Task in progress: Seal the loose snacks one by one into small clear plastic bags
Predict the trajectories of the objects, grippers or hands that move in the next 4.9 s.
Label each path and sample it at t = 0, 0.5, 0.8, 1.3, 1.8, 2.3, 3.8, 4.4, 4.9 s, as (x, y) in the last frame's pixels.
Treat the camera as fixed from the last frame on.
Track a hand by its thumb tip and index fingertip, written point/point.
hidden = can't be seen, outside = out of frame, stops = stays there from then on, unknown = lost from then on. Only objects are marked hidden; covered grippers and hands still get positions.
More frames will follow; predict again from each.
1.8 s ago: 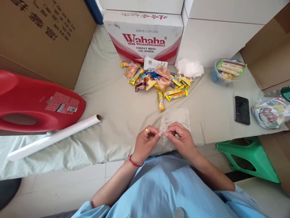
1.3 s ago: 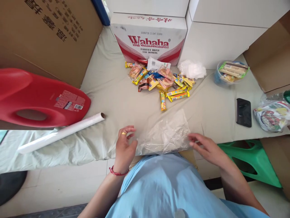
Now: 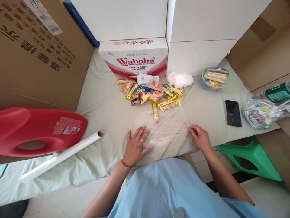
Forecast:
clear plastic wrap sheet: (164, 132) (167, 135) (168, 133) (170, 134) (173, 138) (174, 136) (166, 136) stops
pink snack packets: (156, 91) (156, 91) (156, 91) (156, 91) (156, 91) (156, 91) (156, 90) (157, 95) (160, 117)
left hand: (152, 145)/(150, 131) (152, 153)/(151, 130) (140, 147)/(148, 130) (145, 132)/(148, 131) (149, 133)/(144, 123) (148, 137)/(153, 132) (149, 145)/(149, 132) stops
right hand: (189, 129)/(188, 130) (177, 134)/(173, 133) (150, 162)/(144, 159) (148, 164)/(143, 160) (162, 164)/(154, 153) (156, 161)/(150, 157) (155, 90)/(158, 86) (163, 100)/(156, 94) (162, 122)/(162, 116)

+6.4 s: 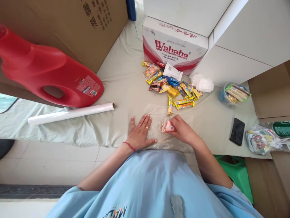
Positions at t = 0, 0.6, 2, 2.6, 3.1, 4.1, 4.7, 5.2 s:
clear plastic wrap sheet: (165, 130) (165, 130) (162, 131) (180, 138) (241, 173) hidden hidden hidden
pink snack packets: (168, 127) (169, 125) (170, 128) (194, 123) stops
clear plastic wrap sheet: hidden hidden hidden hidden hidden (182, 120) (167, 127) (169, 134)
left hand: (156, 139)/(152, 119) (156, 139)/(153, 119) (151, 134)/(151, 125) (178, 155)/(173, 155) (160, 143)/(163, 139) (170, 138)/(167, 125) (165, 121)/(160, 125) (158, 117)/(154, 122)
right hand: (170, 131)/(169, 127) (172, 132)/(169, 125) (173, 134)/(169, 124) (189, 139)/(188, 123) (237, 163)/(236, 155) (189, 120)/(189, 122) (172, 131)/(174, 128) (180, 126)/(182, 129)

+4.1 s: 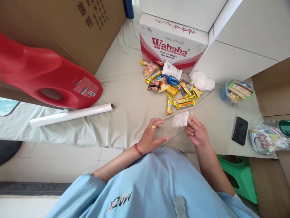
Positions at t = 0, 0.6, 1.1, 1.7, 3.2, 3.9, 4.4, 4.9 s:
clear plastic wrap sheet: (181, 119) (166, 127) (167, 134) (170, 122) (164, 129) (163, 130) (164, 130) (166, 127)
left hand: (168, 138)/(165, 125) (162, 121)/(159, 125) (156, 118)/(152, 122) (159, 121)/(159, 124) (152, 133)/(152, 138) (138, 128)/(142, 130) (151, 113)/(149, 113) (150, 120)/(151, 117)
right hand: (187, 120)/(187, 121) (171, 131)/(172, 128) (179, 126)/(181, 129) (189, 127)/(191, 129) (173, 125)/(173, 121) (188, 144)/(181, 146) (190, 147)/(181, 148) (200, 137)/(194, 130)

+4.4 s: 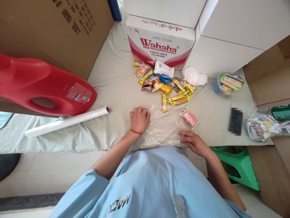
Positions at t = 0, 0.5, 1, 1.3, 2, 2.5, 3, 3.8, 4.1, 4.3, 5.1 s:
pink snack packets: (189, 118) (191, 117) (190, 117) (190, 118) (157, 122) (156, 123) (156, 125) (160, 124) stops
clear plastic wrap sheet: (162, 128) (163, 124) (161, 126) (161, 126) (161, 126) (161, 126) (161, 126) (159, 121) (160, 117) (158, 118) (163, 121)
left hand: (148, 113)/(146, 113) (147, 120)/(148, 116) (150, 130)/(153, 119) (151, 130)/(152, 118) (153, 131)/(150, 117) (153, 131)/(150, 117) (151, 132)/(149, 117) (136, 128)/(137, 129) (140, 118)/(139, 122) (138, 117)/(138, 118) (153, 128)/(160, 124)
right hand: (189, 142)/(181, 144) (197, 131)/(192, 125) (188, 119)/(192, 113) (189, 121)/(192, 114) (158, 127)/(155, 116) (160, 127)/(154, 119) (160, 128)/(154, 120) (182, 129)/(181, 130) (180, 117)/(178, 116) (169, 118)/(164, 115) (158, 108)/(157, 102)

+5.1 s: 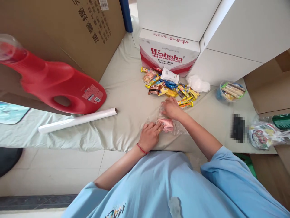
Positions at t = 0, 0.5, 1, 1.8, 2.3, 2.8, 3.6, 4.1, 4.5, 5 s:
clear plastic wrap sheet: (167, 124) (162, 125) (166, 125) (166, 125) (176, 125) (177, 126) (164, 123) (164, 122) (168, 125) (167, 124)
left hand: (158, 130)/(164, 126) (155, 126)/(156, 124) (147, 119)/(147, 117) (149, 126)/(145, 121) (164, 127)/(168, 125) (164, 134)/(168, 122) (166, 136)/(169, 127) (160, 123)/(158, 121) (165, 124)/(161, 120) (164, 124)/(161, 123)
right hand: (163, 111)/(162, 105) (164, 125)/(159, 122) (163, 133)/(154, 129) (164, 136)/(159, 129) (166, 137)/(159, 131) (194, 119)/(192, 117) (165, 121)/(162, 122) (167, 124)/(163, 120) (173, 120)/(170, 116) (167, 135)/(165, 125)

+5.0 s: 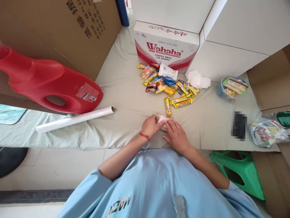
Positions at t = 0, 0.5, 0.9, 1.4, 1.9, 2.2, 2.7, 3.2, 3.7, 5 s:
pink snack packets: (165, 124) (170, 121) (208, 103) (213, 98) (217, 98) stops
clear plastic wrap sheet: (164, 123) (170, 120) (208, 103) (213, 98) (217, 99) stops
clear plastic wrap sheet: hidden hidden hidden hidden (199, 82) (202, 90) (179, 124) (172, 124) (176, 128) (170, 125)
left hand: (163, 122)/(159, 121) (166, 119)/(164, 117) (155, 124)/(153, 120) (130, 137)/(129, 131) (130, 137)/(132, 133) (131, 135)/(132, 132) (176, 125)/(175, 124) (166, 120)/(162, 123) (160, 119)/(156, 121) (144, 120)/(142, 121)
right hand: (165, 134)/(163, 124) (175, 119)/(172, 118) (211, 103)/(208, 105) (219, 98)/(219, 101) (200, 87)/(198, 85) (203, 93)/(205, 94) (185, 122)/(185, 127) (175, 127)/(176, 123) (182, 124)/(182, 126) (199, 122)/(200, 123)

